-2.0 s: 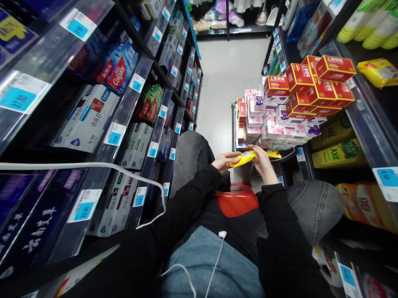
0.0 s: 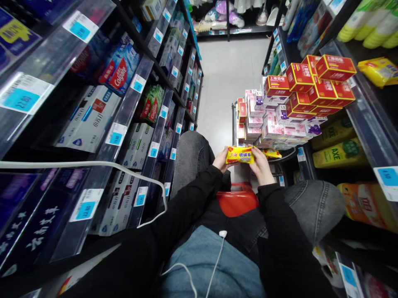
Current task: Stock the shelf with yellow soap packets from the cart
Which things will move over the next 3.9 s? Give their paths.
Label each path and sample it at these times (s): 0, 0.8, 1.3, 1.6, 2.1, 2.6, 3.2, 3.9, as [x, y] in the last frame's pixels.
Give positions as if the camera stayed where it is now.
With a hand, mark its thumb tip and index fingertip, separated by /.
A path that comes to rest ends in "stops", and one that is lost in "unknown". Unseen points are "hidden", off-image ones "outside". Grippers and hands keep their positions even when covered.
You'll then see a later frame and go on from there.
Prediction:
left hand: [227, 145]/[235, 145] [228, 145]/[236, 146] [228, 144]/[237, 147] [229, 144]/[236, 147] [229, 144]/[237, 147] [242, 158]/[239, 154] stops
right hand: [250, 148]/[249, 146] [250, 148]/[250, 147] [250, 148]/[250, 147] [250, 148]/[249, 147] [250, 148]/[250, 146] [249, 149]/[248, 147] [240, 160]/[242, 154] [240, 160]/[241, 156]

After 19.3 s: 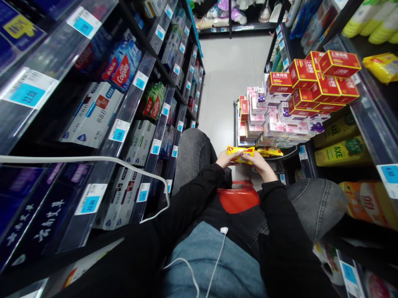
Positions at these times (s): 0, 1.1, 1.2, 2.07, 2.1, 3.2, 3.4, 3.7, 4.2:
right hand: [240, 155]/[239, 154] [240, 155]/[239, 154] [240, 155]/[239, 154] [240, 154]/[239, 153] [240, 154]/[239, 153] [240, 155]/[239, 154] [240, 156]/[240, 154] [264, 149]/[264, 148] [276, 154]/[273, 158]

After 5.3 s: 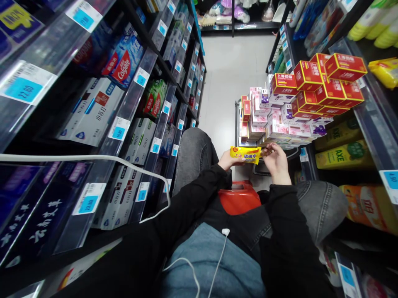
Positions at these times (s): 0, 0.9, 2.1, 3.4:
yellow soap packet: [246, 154] [250, 154] [256, 149] [255, 148]
left hand: [248, 160]/[244, 153] [249, 162]/[245, 154] [248, 160]/[245, 158] [239, 174]/[239, 172]
right hand: [271, 146]/[273, 145] [256, 156]/[256, 152] [255, 150]/[251, 148] [335, 237]/[321, 231]

